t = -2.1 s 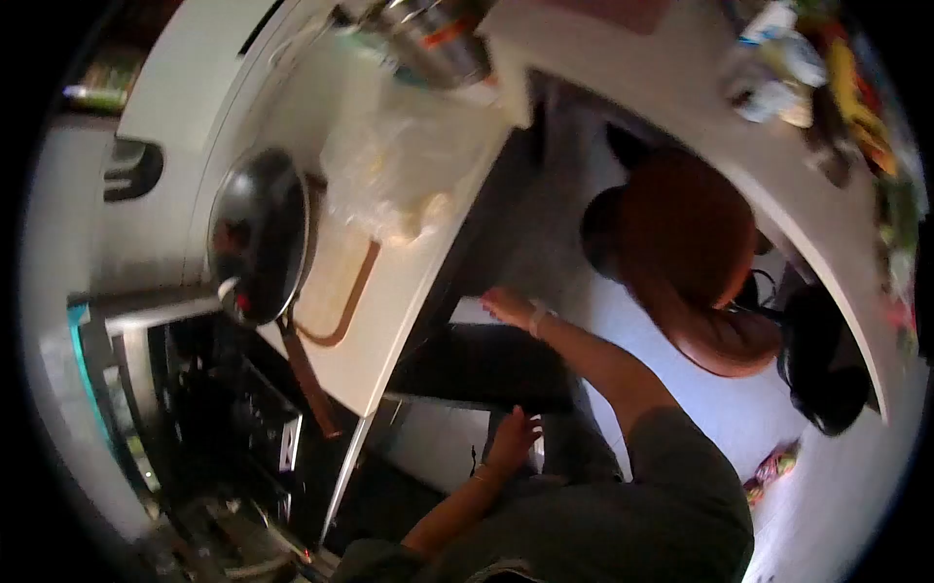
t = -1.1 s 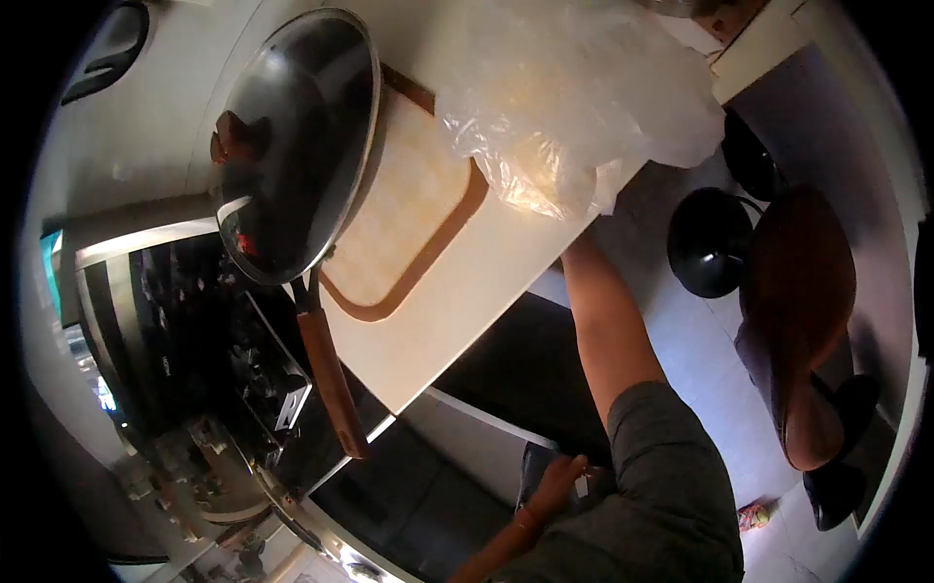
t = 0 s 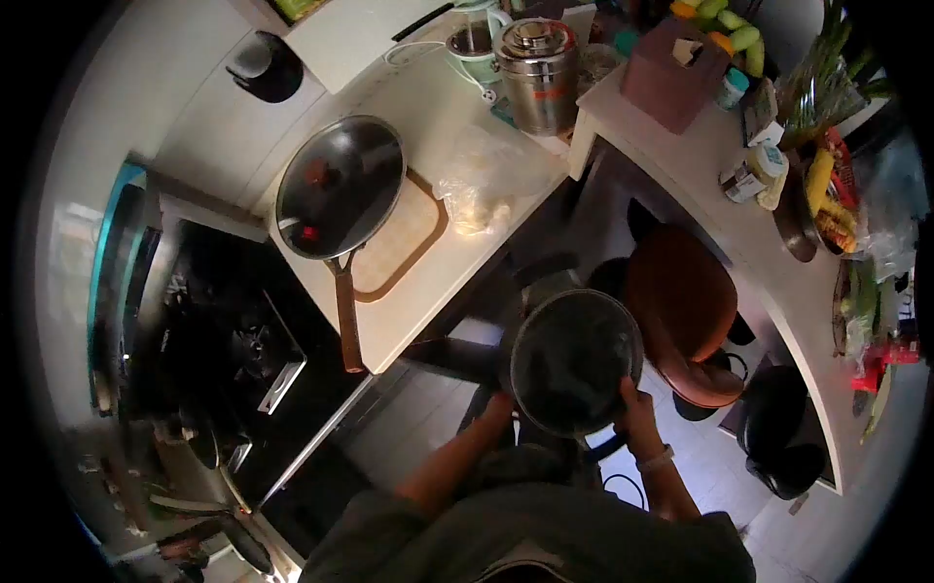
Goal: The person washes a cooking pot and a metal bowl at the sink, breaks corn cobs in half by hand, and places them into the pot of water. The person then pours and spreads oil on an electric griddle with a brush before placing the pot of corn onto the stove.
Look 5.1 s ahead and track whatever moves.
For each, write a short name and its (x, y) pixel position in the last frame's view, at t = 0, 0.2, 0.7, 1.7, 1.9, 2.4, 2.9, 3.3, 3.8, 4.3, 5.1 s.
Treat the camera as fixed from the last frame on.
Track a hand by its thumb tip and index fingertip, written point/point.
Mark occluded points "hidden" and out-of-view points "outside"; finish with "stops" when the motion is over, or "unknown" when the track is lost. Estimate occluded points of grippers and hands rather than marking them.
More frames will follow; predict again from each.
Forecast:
black two-handled cooking pot: (566, 364) (584, 387) (531, 422) outside outside outside outside outside outside stops
glass pot lid with black knob: (576, 361) (605, 384) (542, 418) outside outside outside outside stops
grey cabinet door: (455, 361) (462, 336) (468, 304) (468, 304) (468, 304) hidden hidden hidden hidden hidden hidden
left hand: (524, 390)/(530, 392) (530, 322)/(536, 328) (434, 369)/(458, 369) outside outside outside outside outside outside outside outside
right hand: (624, 372)/(618, 402) (653, 401)/(639, 431) (598, 413)/(602, 403) outside outside outside outside outside outside outside outside

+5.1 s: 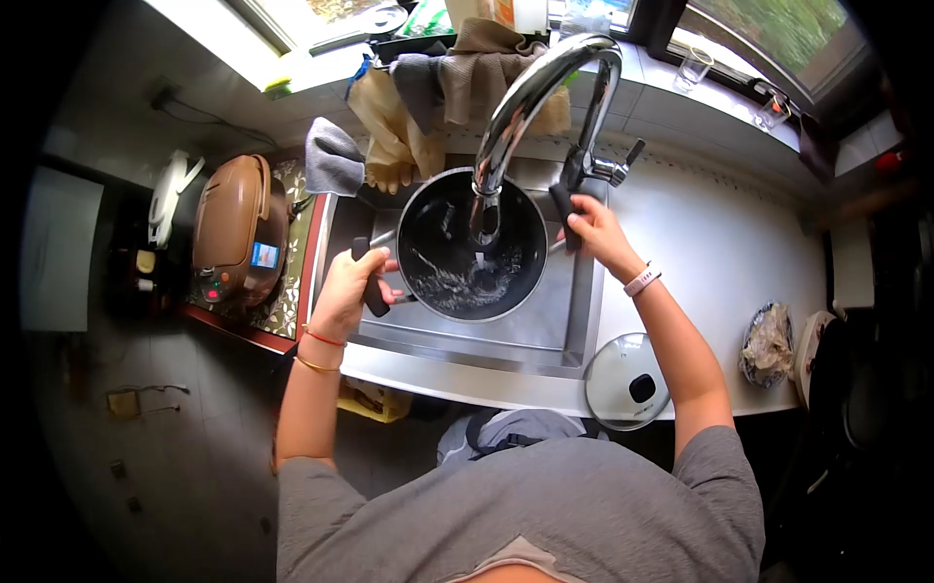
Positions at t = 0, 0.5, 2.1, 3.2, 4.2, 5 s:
black two-handled cooking pot: (471, 245) (484, 291) (492, 267) (507, 283) (505, 250) (474, 267)
green and yellow sponge cloth: hidden (409, 34) (466, 308) hidden (474, 297) (505, 291)
left hand: (383, 247)/(388, 258) (405, 313)/(405, 329) (430, 284)/(433, 294) (439, 284)/(435, 294) (450, 266)/(453, 273) (419, 272)/(420, 282)
right hand: (570, 211)/(566, 201) (417, 44)/(411, 40) (465, 314)/(459, 311) (486, 231)/(465, 235) (462, 274)/(457, 287) (456, 311)/(462, 311)

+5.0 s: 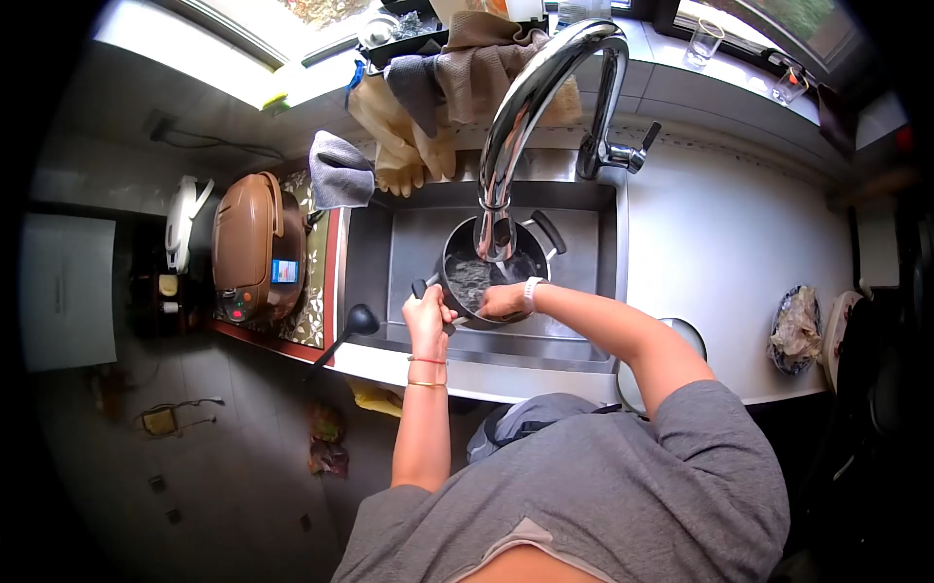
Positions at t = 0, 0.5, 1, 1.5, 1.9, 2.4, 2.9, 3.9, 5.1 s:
black two-handled cooking pot: (493, 270) (389, 240) (377, 246) (461, 276) (516, 279) (509, 286) (527, 288) (591, 306) (467, 278)
large chrome gooseneck faucet: (543, 76) (543, 76) (543, 76) (543, 76) (543, 76) (543, 76) (543, 76) (575, 113) (503, 141)
green and yellow sponge cloth: (528, 287) (546, 282) (567, 278) (496, 134) (373, 30) (403, 16) stops
left hand: (438, 279)/(440, 289) (396, 286)/(387, 296) (384, 315)/(369, 318) (410, 273)/(410, 284) (438, 289)/(441, 301) (436, 289)/(440, 296) (441, 291)/(450, 307) (550, 358)/(551, 359) (392, 275)/(394, 266)
right hand: (480, 313)/(486, 312) (532, 254)/(535, 261) (556, 253)/(554, 253) (478, 132)/(486, 121) (388, 77)/(375, 36) (580, 246)/(578, 242) (599, 191)/(600, 183) (577, 198)/(582, 193) (537, 263)/(531, 251)

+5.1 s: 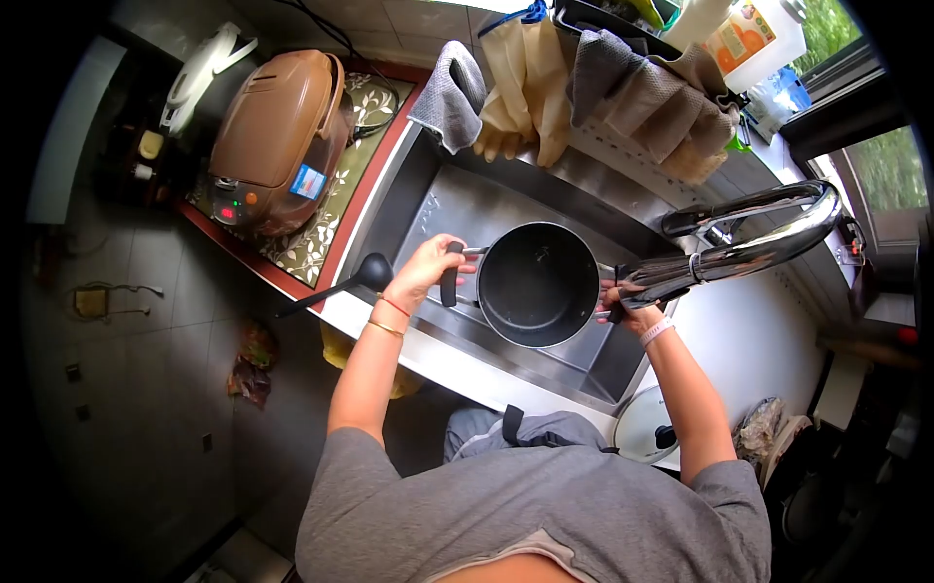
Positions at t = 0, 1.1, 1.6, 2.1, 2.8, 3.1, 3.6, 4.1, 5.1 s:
black two-handled cooking pot: (537, 284) (595, 309) (593, 310) (593, 314) (609, 307) (609, 301) (580, 272) (471, 222) (474, 222)
light grey dishcloth: (450, 98) (450, 98) (450, 98) (450, 98) (450, 98) (450, 98) (450, 98) (450, 98) outside
left hand: (459, 247)/(460, 237) (410, 233)/(412, 233) (410, 258)/(414, 259) (470, 256)/(467, 239) (488, 249)/(477, 222) (524, 283)/(531, 257) (522, 317)/(524, 307) (440, 249)/(432, 225) outside
right hand: (607, 298)/(600, 280) (637, 356)/(628, 339) (634, 358)/(627, 342) (633, 364)/(625, 346) (647, 365)/(645, 351) (648, 363)/(648, 350) (625, 326)/(625, 313) (516, 243)/(515, 240) (575, 257)/(558, 254)

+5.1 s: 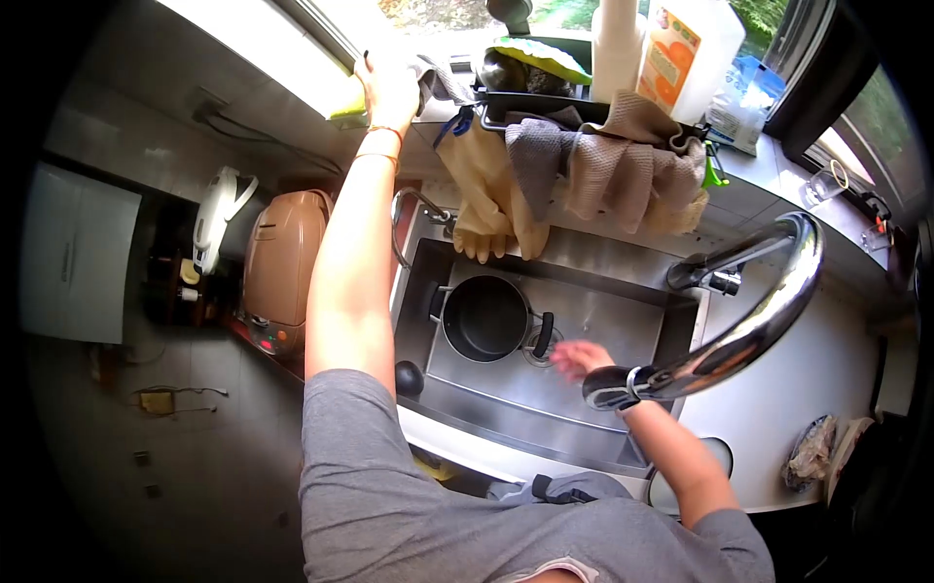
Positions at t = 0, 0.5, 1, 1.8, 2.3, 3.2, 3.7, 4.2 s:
light grey dishcloth: (435, 80) (422, 86) (419, 101) (412, 107) (412, 107) hidden hidden hidden
yellow rubber gloves: (490, 189) (483, 167) (502, 188) (502, 188) (502, 188) hidden hidden hidden
left hand: (405, 64)/(400, 52) (392, 94)/(399, 72) (388, 104)/(389, 93) (431, 419)/(428, 395) (529, 423)/(536, 413) outside outside outside
right hand: (571, 346)/(557, 344) (480, 229)/(474, 209) (478, 243)/(471, 238) (630, 421)/(633, 413) (608, 447)/(620, 437) outside outside outside

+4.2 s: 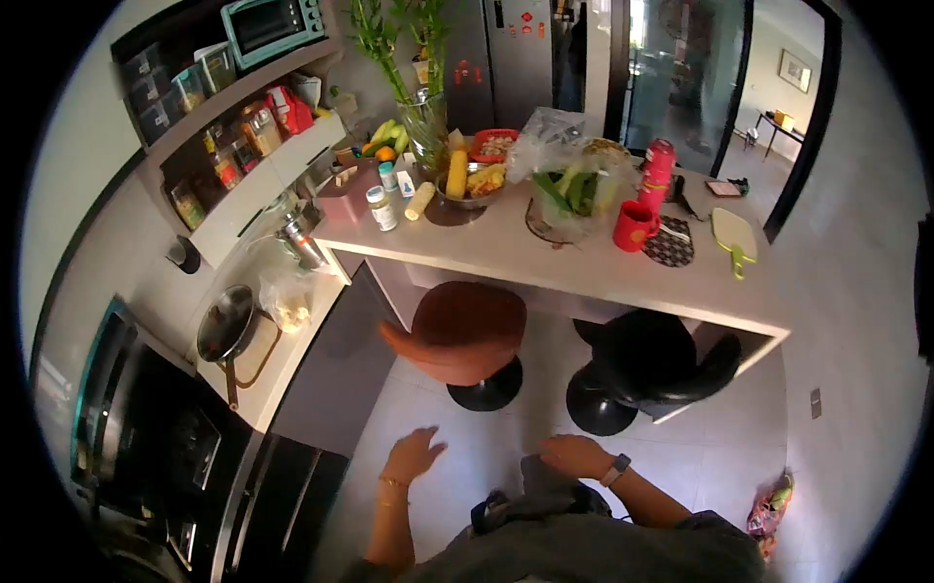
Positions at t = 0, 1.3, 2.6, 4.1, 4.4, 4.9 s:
large yellow corn cob: (457, 173) (451, 121) (387, 157) (448, 203) (429, 214) (416, 296)
slim pale yellow corn cob: (487, 172) (487, 172) (487, 172) (487, 172) (481, 174) (458, 189)
short browned corn cob: (487, 185) (487, 185) (487, 185) (487, 185) (487, 184) (475, 201)
left hand: (444, 440)/(435, 423) (457, 114)/(441, 109) (396, 156)/(373, 151) (468, 208)/(443, 188) (446, 212)/(421, 207) (430, 297)/(380, 291)
right hand: (544, 454)/(546, 444) (511, 234)/(505, 222) (485, 240)/(480, 236) (483, 204)/(481, 208) (477, 189)/(475, 201) (476, 219)/(474, 221)

